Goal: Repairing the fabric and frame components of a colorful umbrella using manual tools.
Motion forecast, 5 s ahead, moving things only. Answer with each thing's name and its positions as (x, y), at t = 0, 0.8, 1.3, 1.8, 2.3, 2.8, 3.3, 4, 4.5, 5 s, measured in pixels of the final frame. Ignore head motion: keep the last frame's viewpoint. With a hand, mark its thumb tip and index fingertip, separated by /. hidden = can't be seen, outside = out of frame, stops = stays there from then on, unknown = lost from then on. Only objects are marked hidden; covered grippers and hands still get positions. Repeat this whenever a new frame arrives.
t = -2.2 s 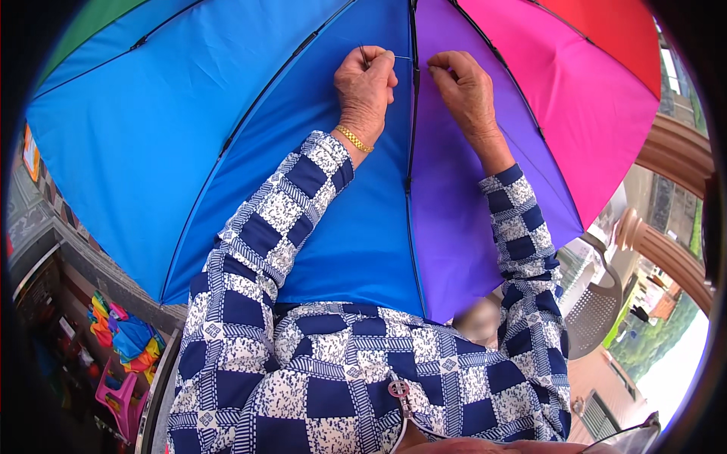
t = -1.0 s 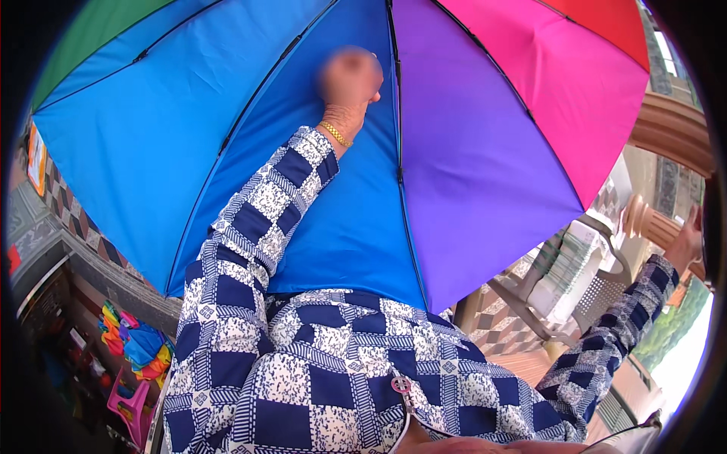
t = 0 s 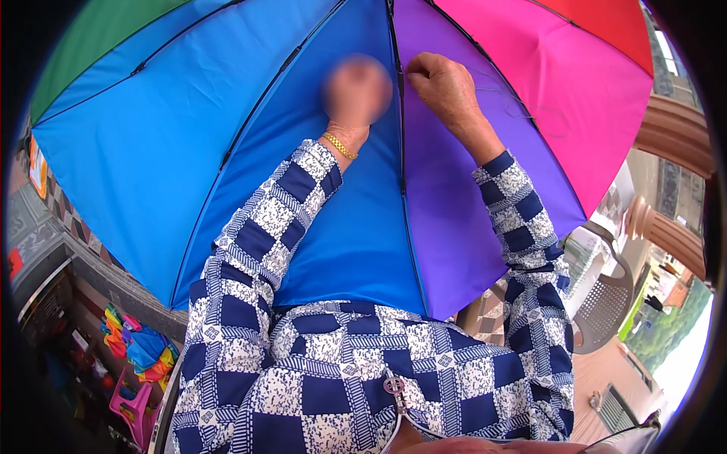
rainbow umbrella: (358, 108) (358, 108) (360, 122) (355, 127) stops
sewing needle with thread: (404, 73) (389, 63) (384, 68) (382, 63) (388, 66) (381, 63) (384, 62) (393, 67) (398, 69) hidden
right hand: (414, 72)/(412, 68) (400, 65)/(397, 61) (403, 74)/(400, 68) (415, 90)/(413, 83) (410, 90)/(410, 84) (413, 87)/(413, 80) (407, 86)/(408, 77) (408, 97)/(408, 89) (414, 81)/(414, 77) (407, 62)/(407, 66)

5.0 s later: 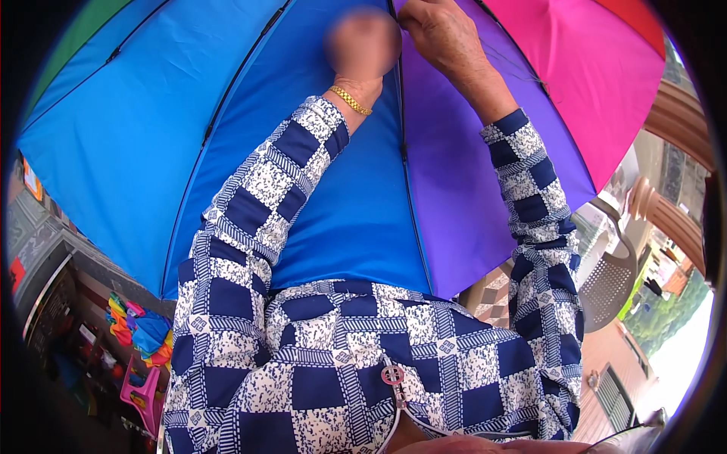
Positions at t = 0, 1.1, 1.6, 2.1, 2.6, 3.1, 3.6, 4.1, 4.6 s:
rainbow umbrella: (363, 89) (379, 52) (380, 72) (385, 90) (381, 96) (381, 96) (381, 96) (352, 94) (374, 102)
sewing needle with thread: hidden hidden (569, 95) (484, 90) (403, 97) (409, 55) (579, 135) hidden hidden
black thread snips: hidden (392, 37) (416, 23) (463, 53) (432, 33) (402, 37) (372, 49) (359, 37) (382, 50)
left hand: (390, 20)/(386, 29) (415, 48)/(400, 23) (438, 31)/(435, 29) (467, 64)/(455, 57) (452, 52)/(441, 48) (432, 49)/(422, 49) (398, 59)/(378, 67) (376, 58)/(358, 57) (399, 63)/(390, 62)

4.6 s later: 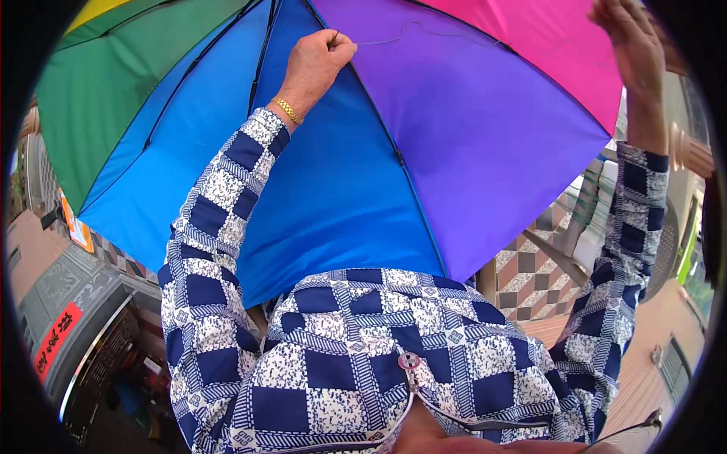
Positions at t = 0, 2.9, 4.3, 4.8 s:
black thread snips: (332, 43) (359, 53) (348, 53) hidden
left hand: (351, 48)/(345, 51) (356, 57)/(339, 54) (341, 69)/(330, 59) (340, 61)/(330, 55)

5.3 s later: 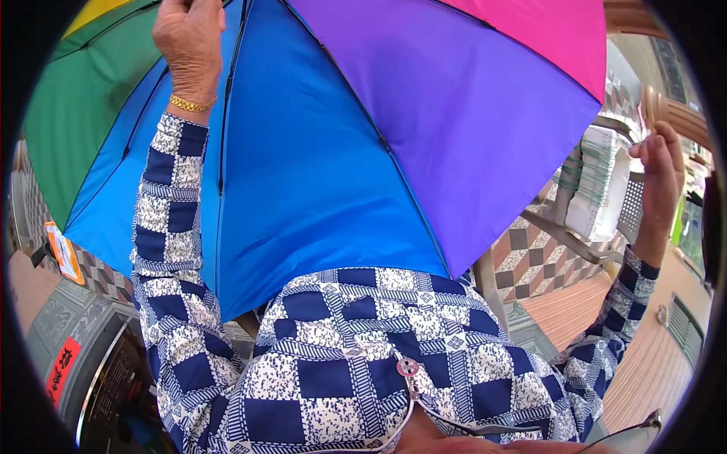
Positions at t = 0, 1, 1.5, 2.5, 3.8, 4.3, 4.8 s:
rainbow umbrella: (318, 89) (292, 106) (282, 97) (279, 113) (278, 116) (279, 117) (284, 114)
sewing needle with thread: hidden hidden hidden (408, 111) (282, 135) stops
right hand: (657, 149)/(650, 127) (489, 139)/(487, 134) (501, 105)/(498, 99) (425, 109)/(413, 98) (289, 133)/(287, 131) (287, 130)/(285, 128) (290, 142)/(298, 141)

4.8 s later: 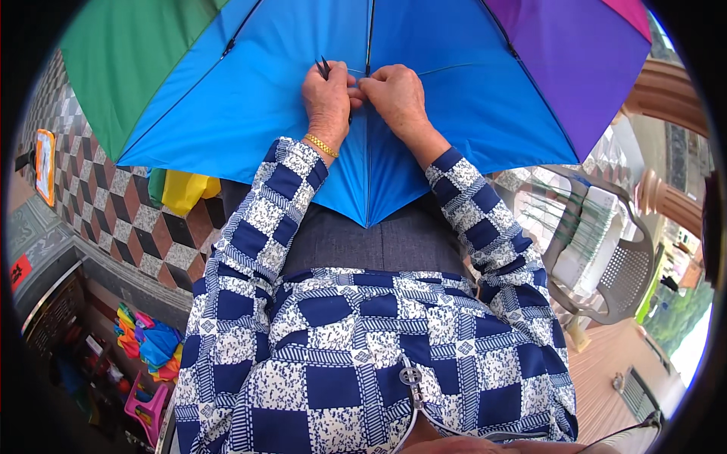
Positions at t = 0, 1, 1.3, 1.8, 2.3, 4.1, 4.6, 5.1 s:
rainbow umbrella: (358, 59) (357, 65) (356, 65) (356, 66) (357, 65) (357, 66) (372, 42) (371, 40)
sewing needle with thread: (356, 72) (368, 80) (367, 80) (371, 79) (378, 68) hidden (399, 52) (396, 52)
black thread snips: (324, 72) (335, 73) (333, 74) (342, 73) (343, 67) (338, 75) (352, 66) (350, 62)
left hand: (343, 64)/(345, 69) (352, 64)/(353, 70) (351, 64)/(354, 70) (363, 65)/(361, 70) (368, 63)/(366, 69) (354, 67)/(357, 71) (370, 54)/(372, 58) (369, 49)/(372, 53)
right hand: (366, 84)/(372, 88) (373, 83)/(373, 85) (374, 83)/(374, 85) (375, 83)/(373, 83) (387, 68)/(383, 65) unknown

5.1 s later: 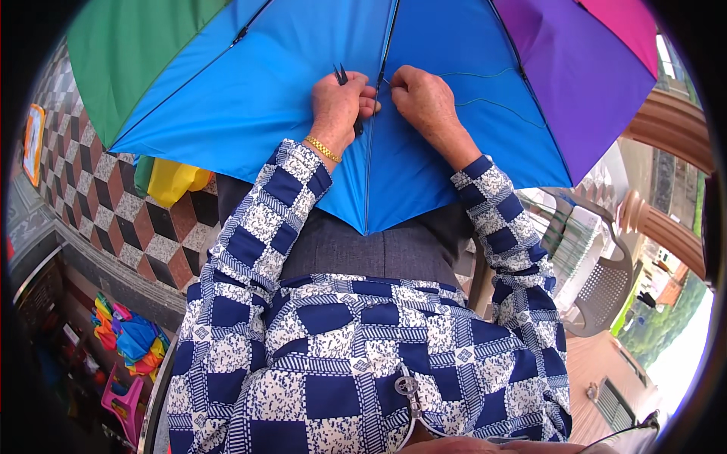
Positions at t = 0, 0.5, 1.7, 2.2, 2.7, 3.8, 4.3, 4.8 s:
sewing needle with thread: (386, 81) (378, 83) (376, 81) (365, 80) stops
right hand: (401, 87)/(397, 84) (387, 86)/(385, 83) (388, 92)/(392, 86) (377, 91)/(380, 98) (376, 92)/(377, 104) stops

